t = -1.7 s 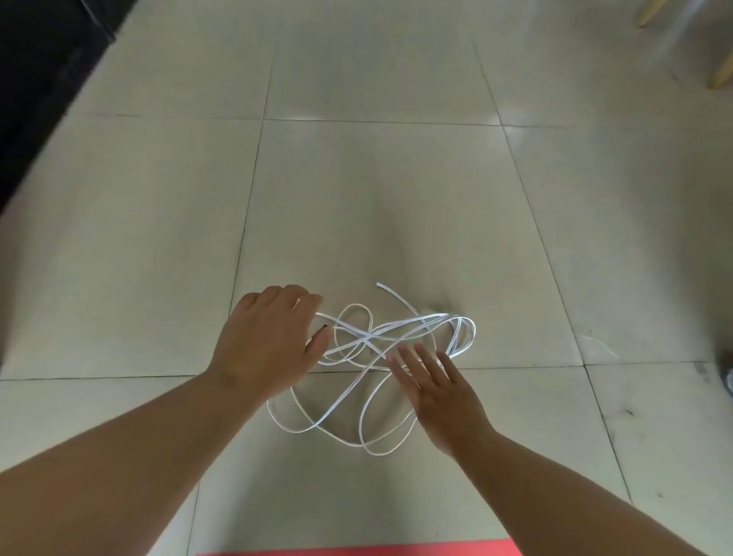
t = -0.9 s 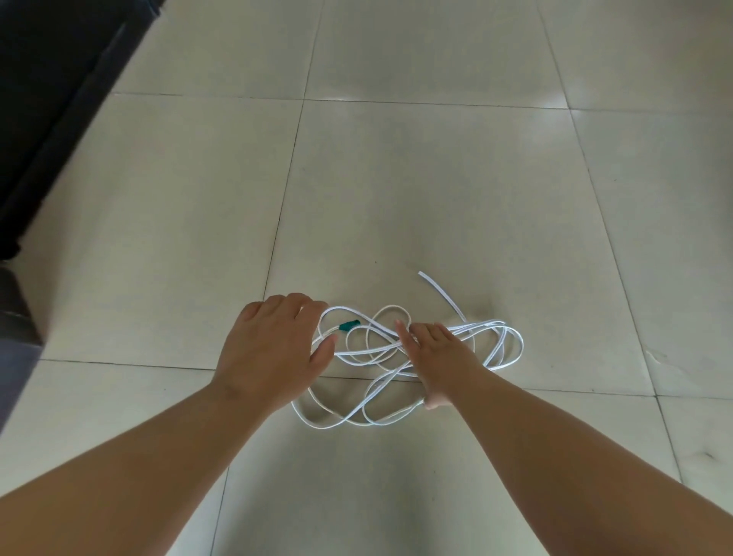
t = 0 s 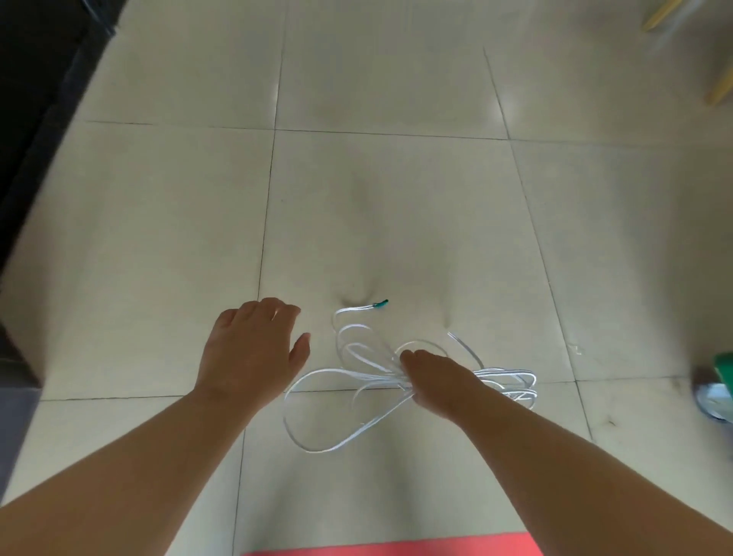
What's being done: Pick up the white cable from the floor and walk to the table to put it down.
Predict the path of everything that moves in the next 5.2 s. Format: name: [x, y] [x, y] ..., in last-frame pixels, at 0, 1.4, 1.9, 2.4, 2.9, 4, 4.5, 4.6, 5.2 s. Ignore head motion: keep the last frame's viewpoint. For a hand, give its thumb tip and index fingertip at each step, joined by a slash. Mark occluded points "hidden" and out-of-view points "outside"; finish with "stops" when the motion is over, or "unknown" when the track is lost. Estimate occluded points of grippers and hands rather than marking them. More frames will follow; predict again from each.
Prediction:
white cable with green connector: [397, 378] hidden outside outside outside outside outside outside outside

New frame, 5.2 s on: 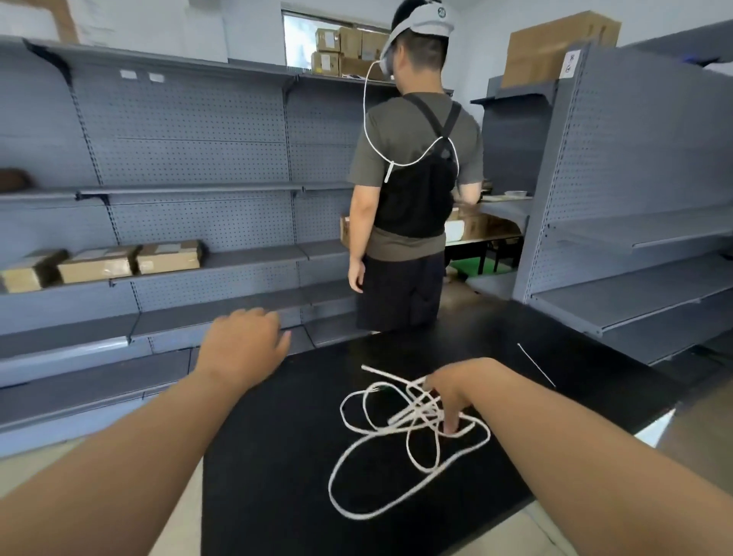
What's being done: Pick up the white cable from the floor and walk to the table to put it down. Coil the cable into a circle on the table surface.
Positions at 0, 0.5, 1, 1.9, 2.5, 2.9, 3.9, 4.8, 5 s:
white cable with green connector: [410, 426] [421, 445] [421, 445] [413, 470] [415, 438] [434, 396] [475, 292] [456, 271] [463, 266]
left hand: [289, 322]/[272, 325] [384, 338]/[368, 343] [391, 365]/[378, 369] [366, 398]/[356, 405] [365, 378]/[357, 386] [383, 320]/[365, 303] [445, 293]/[443, 296] [436, 197]/[438, 197] [443, 184]/[451, 183]
right hand: [449, 429]/[427, 386] [449, 355]/[440, 346] [431, 367]/[441, 368] [389, 388]/[380, 386] [397, 351]/[392, 355] [406, 290]/[401, 288] [477, 170]/[472, 168] [471, 243]/[460, 240] [459, 242]/[451, 237]

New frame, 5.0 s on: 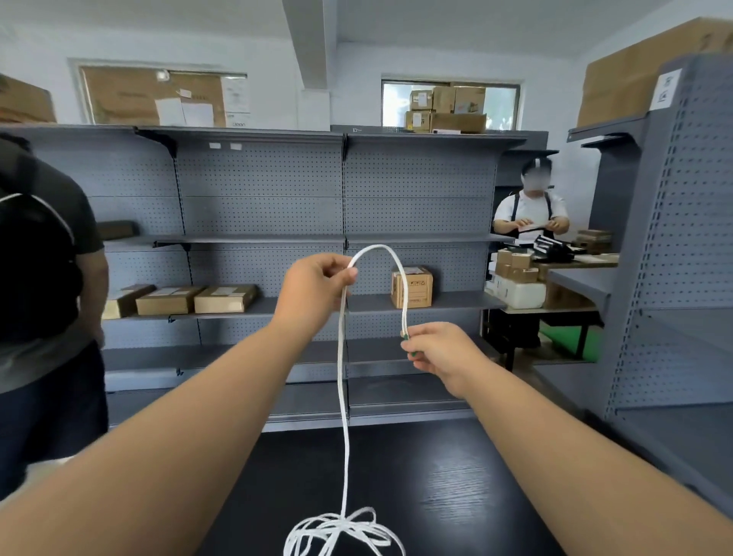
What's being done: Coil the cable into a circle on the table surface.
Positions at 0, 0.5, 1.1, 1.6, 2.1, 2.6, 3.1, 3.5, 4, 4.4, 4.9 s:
white cable with green connector: [342, 401] [331, 390] [354, 414] [373, 413] [378, 415] [366, 405] [370, 417] [369, 410] [327, 453] [321, 456] [361, 458]
left hand: [353, 267]/[358, 267] [358, 214]/[361, 217] [362, 254]/[364, 257] [352, 341]/[359, 354] [381, 431]/[388, 440] [371, 399]/[379, 401] [374, 399]/[383, 403] [374, 396]/[381, 403] [367, 374]/[365, 391] [372, 373]/[365, 382] [378, 358]/[374, 372]
right hand: [401, 346]/[398, 334] [360, 381]/[360, 367] [350, 415]/[352, 404] [366, 396]/[367, 394] [378, 378]/[381, 388] [382, 377]/[384, 387] [381, 380]/[388, 389] [383, 384]/[381, 400] [384, 358]/[385, 350] [374, 390]/[378, 382] [369, 381]/[381, 387]

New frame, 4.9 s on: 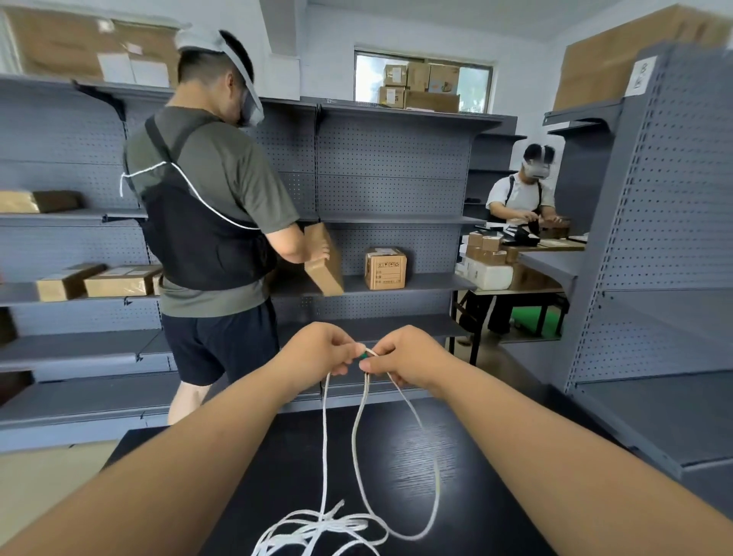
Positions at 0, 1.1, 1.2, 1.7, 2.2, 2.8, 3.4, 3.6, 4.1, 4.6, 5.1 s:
white cable with green connector: [353, 447] [344, 415] [347, 409] [334, 401] [319, 396] [316, 395] [305, 416] [327, 408] [364, 406] [358, 398] [333, 407]
left hand: [364, 341]/[359, 356] [348, 358]/[356, 391] [349, 364]/[355, 396] [338, 373]/[342, 395] [314, 329]/[324, 344] [302, 321]/[308, 342] [328, 354]/[329, 370] [329, 341]/[344, 374] [352, 324]/[370, 326] [344, 326]/[368, 337] [304, 316]/[324, 324]
right hand: [355, 365]/[368, 372] [412, 288]/[413, 292] [416, 282]/[418, 287] [417, 278]/[417, 283] [419, 298]/[414, 301] [419, 309]/[411, 303] [405, 312]/[403, 323] [405, 301]/[400, 314] [382, 322]/[379, 313] [394, 298]/[391, 291] [384, 311]/[384, 313]

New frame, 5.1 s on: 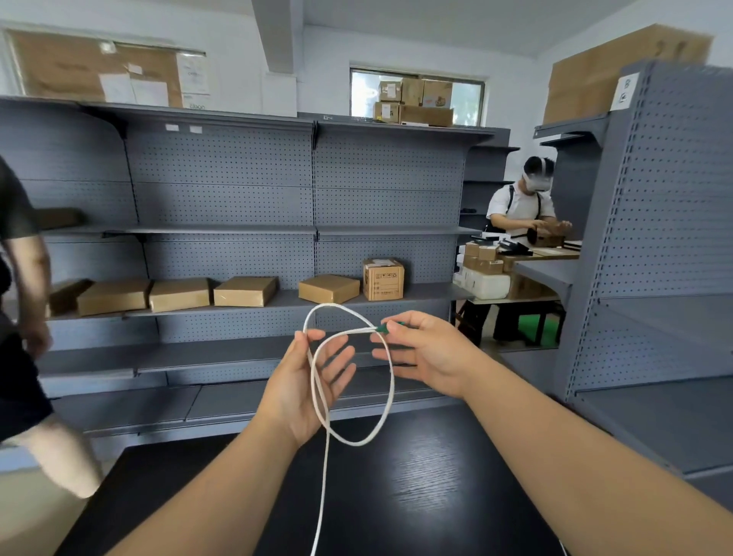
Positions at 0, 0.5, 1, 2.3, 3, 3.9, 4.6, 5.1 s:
white cable with green connector: [332, 418] [354, 400] [367, 398] [337, 397] [340, 375] [352, 351] [356, 342] [373, 337]
left hand: [303, 328]/[322, 336] [342, 347]/[337, 337] [368, 346]/[371, 357] [337, 324]/[346, 350] [330, 361]/[342, 374] [327, 330]/[345, 332] [312, 339]/[331, 338] [335, 347]/[338, 338]
right hand: [382, 322]/[381, 324] [373, 329]/[369, 334] [372, 319]/[365, 318] [372, 373]/[369, 373] [402, 335]/[397, 330] [393, 338]/[393, 334] [383, 351]/[385, 347] [388, 362]/[388, 358]

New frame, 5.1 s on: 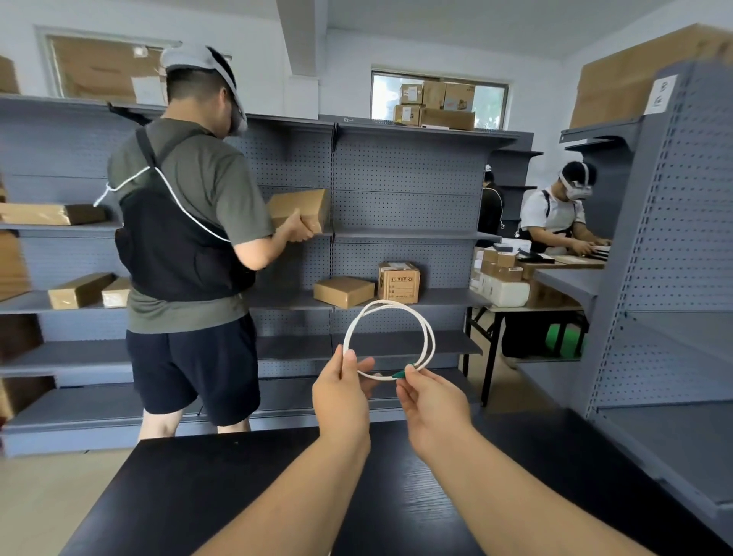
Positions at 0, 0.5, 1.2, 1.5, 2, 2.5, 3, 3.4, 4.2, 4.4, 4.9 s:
white cable with green connector: [387, 344] [372, 345] [331, 367] [297, 398] [262, 465] [251, 484] [278, 484] [328, 476] [338, 431] [322, 427] [292, 427]
left hand: [348, 353]/[351, 343] [340, 353]/[356, 350] [319, 352]/[303, 312] [290, 350]/[288, 303] [278, 393]/[290, 320] [275, 380]/[278, 352] [303, 378]/[296, 391] [342, 363]/[335, 384] [333, 362]/[346, 376] [319, 361]/[329, 367] [294, 360]/[282, 384]
right hand: [401, 370]/[402, 367] [376, 376]/[376, 371] [332, 378]/[331, 380] [353, 333]/[380, 312] [272, 368]/[289, 387] [273, 379]/[261, 377] [280, 411]/[284, 399] [336, 391]/[337, 387] [363, 374]/[352, 348] [344, 368]/[336, 346] [318, 368]/[305, 352]

